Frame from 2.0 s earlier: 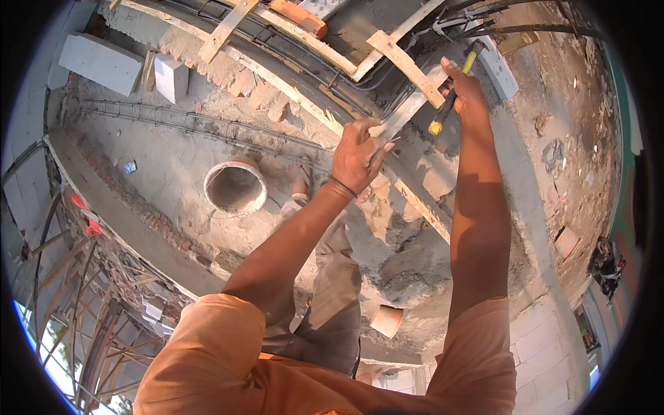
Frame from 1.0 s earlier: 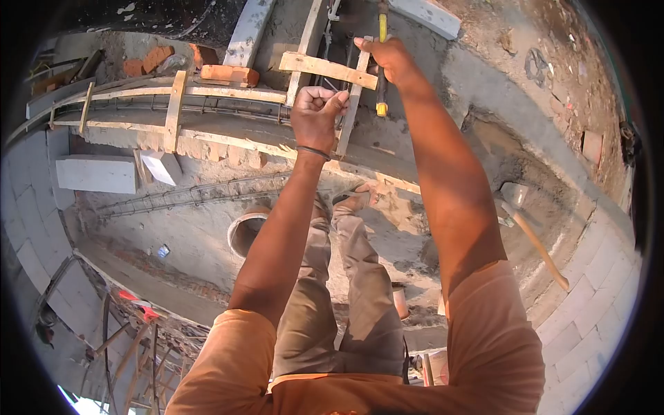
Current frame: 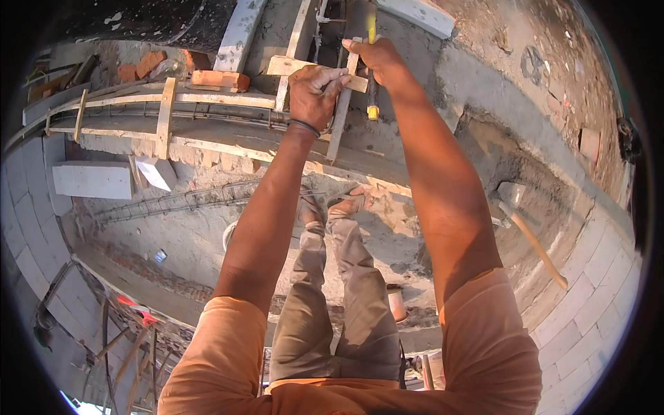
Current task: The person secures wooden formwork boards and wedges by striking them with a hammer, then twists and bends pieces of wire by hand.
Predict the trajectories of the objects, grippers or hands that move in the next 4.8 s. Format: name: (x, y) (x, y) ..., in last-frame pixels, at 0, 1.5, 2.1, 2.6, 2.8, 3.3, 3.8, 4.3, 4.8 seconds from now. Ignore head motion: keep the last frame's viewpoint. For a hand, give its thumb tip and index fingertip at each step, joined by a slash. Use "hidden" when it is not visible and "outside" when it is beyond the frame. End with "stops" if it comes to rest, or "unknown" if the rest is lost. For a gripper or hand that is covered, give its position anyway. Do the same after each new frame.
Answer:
claw hammer with yellow and black handle: (371, 60) (373, 54) (373, 54) (373, 55) (396, 62) (388, 114) (373, 127) (372, 140) (373, 129)
left hand: (345, 80)/(343, 74) (344, 140)/(330, 133) (343, 138)/(332, 133) (345, 127)/(332, 119) (345, 127)/(333, 121) (343, 128)/(334, 123) (346, 125)/(333, 122) (347, 126)/(334, 121) (355, 135)/(336, 122)
right hand: (345, 43)/(358, 53) (346, 43)/(356, 44) (345, 42)/(355, 47) (344, 41)/(354, 47) (376, 40)/(381, 49) (387, 88)/(383, 94) (365, 105)/(362, 112) (366, 118)/(366, 123) (352, 106)/(364, 112)

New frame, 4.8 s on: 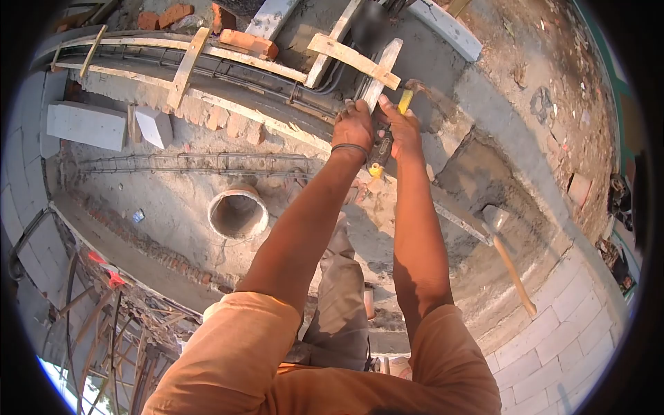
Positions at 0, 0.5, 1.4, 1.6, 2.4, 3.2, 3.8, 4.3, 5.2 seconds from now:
claw hammer with yellow and black handle: (394, 126) (391, 118) (390, 116) (390, 114) (378, 146) (386, 149) (419, 130) (427, 132) (439, 155)
left hand: (373, 127)/(360, 111) (373, 124)/(359, 111) (364, 123)/(353, 89) (370, 122)/(352, 104) (367, 124)/(354, 108) (366, 121)/(353, 106) (359, 116)/(356, 107) stops
right hand: (381, 100)/(389, 108) (374, 96)/(384, 100) (373, 95)/(383, 98) (374, 98)/(383, 99) (380, 133)/(377, 134) (379, 133)/(379, 137) (409, 137)/(413, 136) (408, 136)/(416, 133) (425, 170)/(433, 162)

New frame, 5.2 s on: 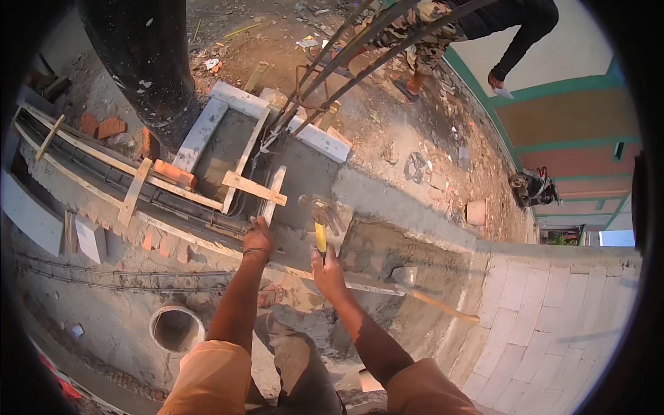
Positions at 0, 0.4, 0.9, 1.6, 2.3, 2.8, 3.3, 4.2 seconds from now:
claw hammer with yellow and black handle: (322, 242) (315, 233) (303, 220) (315, 212) (313, 222) (307, 226) (380, 301) (371, 363)
left hand: (264, 231)/(260, 223) (262, 230)/(260, 225) (265, 232)/(260, 226) (263, 230)/(260, 225) (262, 230)/(259, 226) (262, 229)/(259, 226) (269, 238)/(248, 216) (147, 341)/(147, 334)
right hand: (315, 254)/(320, 247) (308, 253)/(315, 249) (304, 235)/(311, 231) (310, 228)/(317, 225) (305, 232)/(312, 229) (298, 234)/(307, 233) (366, 310)/(368, 310) (365, 371)/(363, 373)

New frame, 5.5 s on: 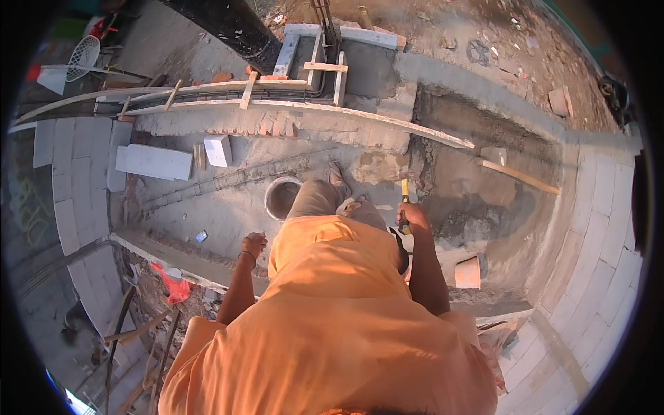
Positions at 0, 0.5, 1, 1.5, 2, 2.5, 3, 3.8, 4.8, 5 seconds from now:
claw hammer with yellow and black handle: (405, 201) (355, 141) (360, 57) (354, 45) (351, 46) (373, 82) (379, 104) (375, 93) (379, 28) (379, 23)
small metal nails: hidden hidden hidden hidden hidden (300, 139) (270, 118) hidden hidden hidden
left hand: (263, 233)/(265, 239) (295, 177)/(297, 183) (321, 130)/(323, 135) (352, 109)/(345, 110) (356, 112)/(347, 116) (302, 133)/(304, 137) (272, 119)/(271, 122) (272, 123)/(269, 128) (283, 186)/(287, 187) (298, 169)/(302, 171)
right hand: (399, 205)/(400, 208) (348, 145)/(349, 147) (357, 61)/(358, 65) (354, 46)/(358, 51) (352, 47)/(357, 51) (374, 87)/(376, 91) (381, 111)/(384, 114) (377, 97)/(380, 102) (382, 36)/(389, 43) (382, 31)/(386, 37)

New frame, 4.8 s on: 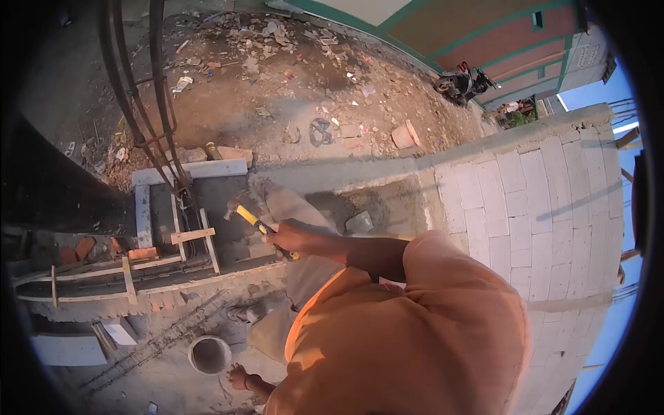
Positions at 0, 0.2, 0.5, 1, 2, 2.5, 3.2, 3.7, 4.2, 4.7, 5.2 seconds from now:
claw hammer with yellow and black handle: (259, 225) (259, 222) (299, 248) (284, 266) (231, 279) (243, 302) (191, 270) (179, 299) (160, 298) (180, 301) (206, 316)
left hand: (222, 370)/(224, 367) (225, 351)/(227, 351) (232, 376)/(235, 377) (228, 380)/(229, 379) (226, 366)/(229, 365) (230, 379)/(233, 379) (208, 302)/(210, 301) (221, 285)/(224, 283) (223, 280)/(225, 278) stops
right hand: (268, 238)/(275, 243) (266, 234)/(271, 237) (299, 258)/(298, 256) (283, 274)/(281, 269) (243, 292)/(242, 285) (251, 311)/(247, 303) (207, 282)/(207, 274) (193, 303)/(193, 295) (163, 300)/(164, 294) (183, 296)/(182, 287) (202, 313)/(197, 307)

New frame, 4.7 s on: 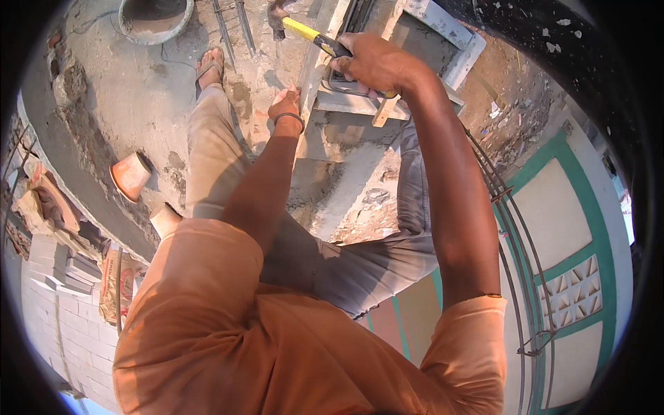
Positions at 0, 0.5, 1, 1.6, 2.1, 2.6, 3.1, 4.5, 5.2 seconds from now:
claw hammer with yellow and black handle: (324, 43) (254, 65) (249, 60) (246, 84) (262, 90) (263, 60) (350, 32) (239, 89) (259, 96)
left hand: (291, 87)/(291, 86) (295, 89)/(298, 90) (295, 88)/(298, 91) (296, 87)/(297, 90) (297, 89)/(298, 90) (313, 133)/(296, 108) (308, 137)/(298, 108) (306, 124)/(297, 104) unknown
right hand: (337, 63)/(353, 67) (269, 69)/(285, 60) (264, 62)/(277, 54) (264, 87)/(274, 77) (276, 89)/(285, 79) (279, 68)/(296, 57) (360, 63)/(374, 65) (248, 92)/(255, 77) (267, 95)/(273, 83)

